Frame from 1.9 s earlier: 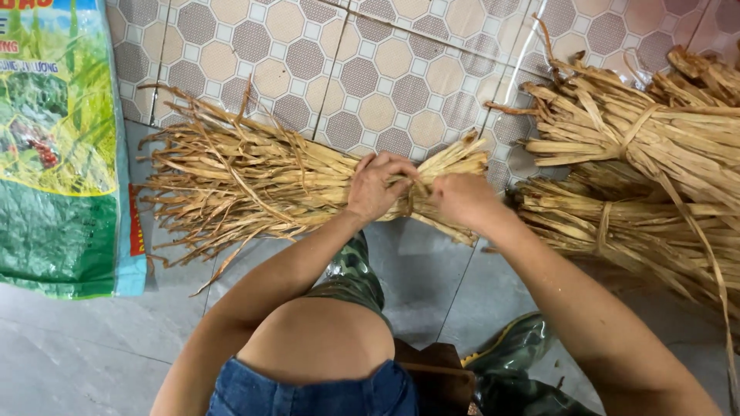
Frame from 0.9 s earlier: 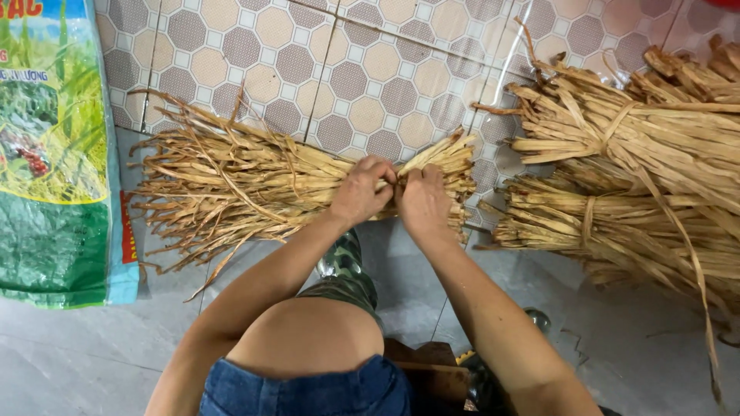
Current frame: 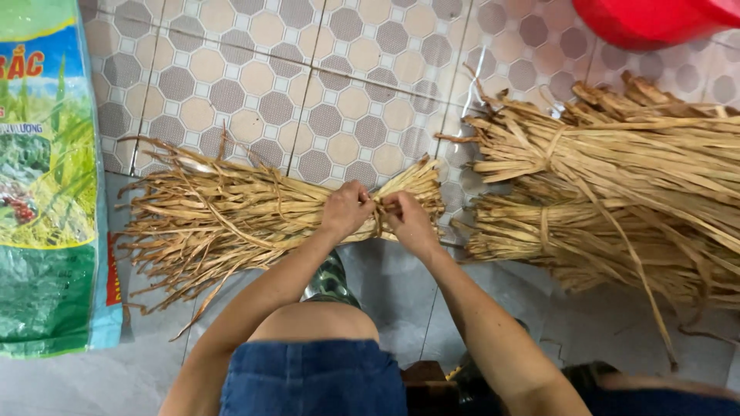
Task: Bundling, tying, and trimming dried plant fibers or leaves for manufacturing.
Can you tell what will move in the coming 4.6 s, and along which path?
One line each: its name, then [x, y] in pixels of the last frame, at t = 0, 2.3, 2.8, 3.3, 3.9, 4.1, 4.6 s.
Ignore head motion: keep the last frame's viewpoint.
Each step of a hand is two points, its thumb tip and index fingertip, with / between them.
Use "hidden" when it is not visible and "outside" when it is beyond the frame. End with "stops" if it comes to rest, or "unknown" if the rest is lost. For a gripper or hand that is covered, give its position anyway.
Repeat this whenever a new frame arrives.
short tied bundle of dried fibers: [284, 213] hidden [259, 226] outside outside outside [327, 260]
metal scissors: hidden hidden hidden hidden [512, 234] [482, 276] [467, 300]

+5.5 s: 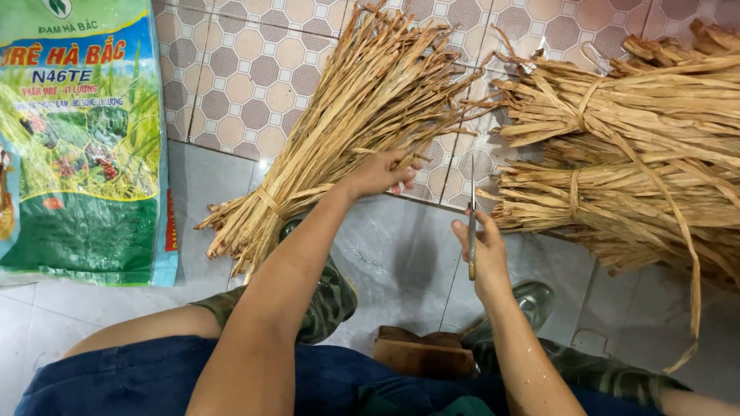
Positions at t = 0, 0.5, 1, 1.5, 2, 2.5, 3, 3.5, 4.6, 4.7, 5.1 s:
short tied bundle of dried fibers: [331, 144] [341, 153] [348, 159] [344, 153] [343, 150] [334, 146] [338, 150] stops
metal scissors: [472, 220] [470, 233] [455, 225] [484, 218] [450, 227] [400, 269] [454, 224] [461, 220] [530, 218] [530, 214] [482, 226]
left hand: [413, 175]/[416, 166] [420, 162]/[427, 164] [424, 170]/[430, 182] [425, 189]/[431, 200] [422, 195]/[419, 179] [383, 185]/[380, 174] [391, 170]/[391, 173] [401, 184]/[401, 184] [406, 223]/[420, 217] [407, 227]/[423, 222] [406, 215]/[418, 200]
right hand: [451, 226]/[468, 213] [454, 231]/[466, 217] [439, 231]/[445, 211] [469, 221]/[473, 206] [442, 236]/[453, 220] [410, 281]/[407, 262] [440, 234]/[454, 216] [448, 228]/[456, 206] [508, 211]/[525, 199] [512, 209]/[532, 195] [467, 224]/[474, 221]

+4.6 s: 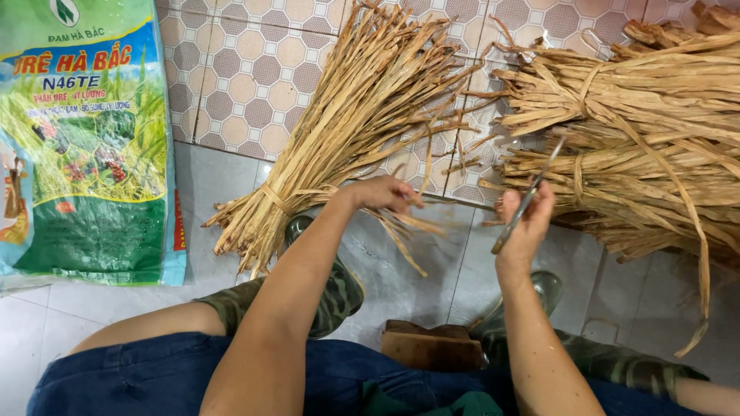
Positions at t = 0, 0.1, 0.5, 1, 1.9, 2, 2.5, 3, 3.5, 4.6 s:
metal scissors: [527, 199] [527, 195] [481, 210] [469, 219] [388, 260] [389, 258] [410, 233] [441, 215] [415, 197] [422, 190]
left hand: [406, 211]/[420, 206] [407, 215]/[422, 210] [406, 203]/[417, 188] [409, 213]/[420, 203] [377, 156]/[357, 130] [378, 163]/[362, 137] [389, 165]/[379, 155] [367, 143]/[373, 151] [372, 149]/[377, 151] [376, 144]/[380, 151]
right hand: [504, 193]/[523, 181] [508, 190]/[529, 176] [465, 209]/[473, 207] [458, 216]/[459, 216] [392, 265]/[390, 248] [393, 264]/[391, 246] [401, 243]/[407, 219] [427, 218]/[436, 202] [403, 208]/[411, 189] [411, 198]/[414, 181]

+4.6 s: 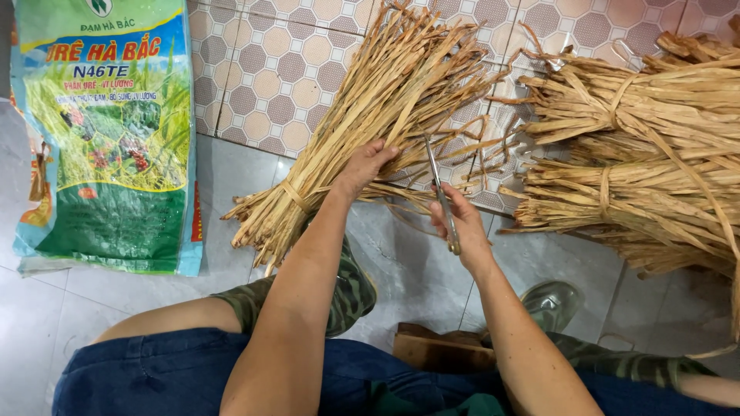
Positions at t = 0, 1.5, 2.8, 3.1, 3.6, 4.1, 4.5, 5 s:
metal scissors: [442, 196] [440, 208] [467, 201] [482, 188] [501, 232] [500, 202] [472, 215] [469, 213]
left hand: [397, 149]/[400, 155] [403, 162]/[403, 148] [407, 172]/[407, 153] [410, 184]/[412, 163] [404, 170]/[406, 150] [404, 173]/[406, 155] stops
right hand: [431, 204]/[433, 187] [428, 219]/[439, 197] [452, 208]/[465, 186] [467, 196]/[473, 179] [499, 212]/[501, 210] [489, 204]/[487, 200] [459, 216]/[459, 212] [455, 213]/[455, 213]

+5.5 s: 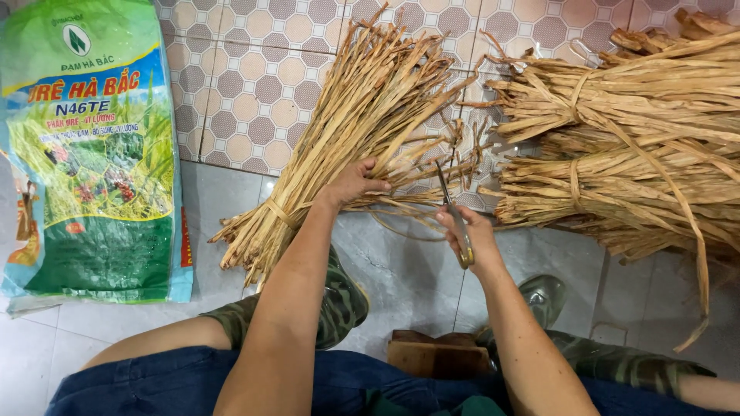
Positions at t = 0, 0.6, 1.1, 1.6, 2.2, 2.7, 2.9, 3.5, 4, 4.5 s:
metal scissors: [451, 210] [450, 209] [451, 207] [443, 207] [444, 214] [444, 208] [447, 208] [476, 205] [482, 205] [479, 192]
left hand: [388, 189]/[392, 168] [390, 193]/[393, 174] [389, 180]/[391, 170] [387, 176]/[386, 162] [387, 178]/[387, 163] [389, 180]/[390, 163] [389, 178]/[388, 164] [390, 181]/[390, 167] [398, 199]/[401, 179] [397, 211]/[403, 200]
right hand: [438, 215]/[440, 212] [434, 214]/[440, 206] [436, 212]/[440, 206] [427, 220]/[444, 202] [424, 220]/[435, 205] [425, 219]/[446, 202] [430, 215]/[441, 199] [457, 203]/[463, 200] [464, 204]/[468, 202] [472, 197]/[467, 195]

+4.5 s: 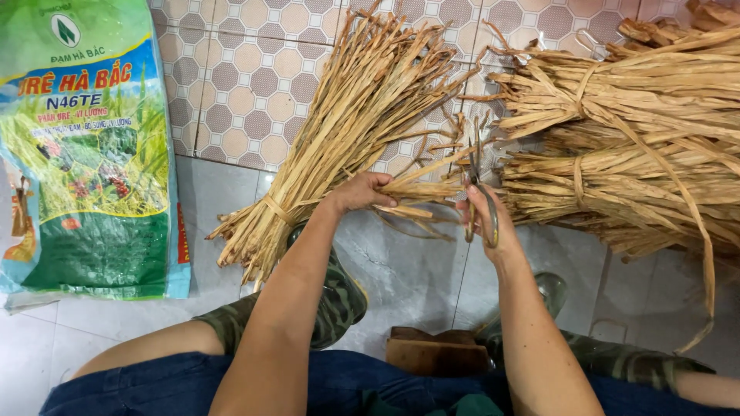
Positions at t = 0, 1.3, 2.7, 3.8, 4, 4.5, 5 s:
short tied bundle of dried fibers: [334, 147] [304, 144] [314, 178] stops
metal scissors: [478, 185] [371, 245] [427, 207] [426, 205] [421, 204] [429, 200] [421, 194]
left hand: [395, 206]/[401, 194] [365, 157]/[345, 133] [370, 150]/[369, 145] [370, 157]/[367, 156] [375, 161]/[373, 164] [374, 152]/[384, 166] [387, 171]/[391, 180]
right hand: [470, 190]/[465, 188] [375, 253]/[365, 240] [416, 224]/[423, 190] [410, 220]/[424, 187] [405, 222]/[417, 192] [411, 219]/[433, 179] [404, 224]/[429, 182]

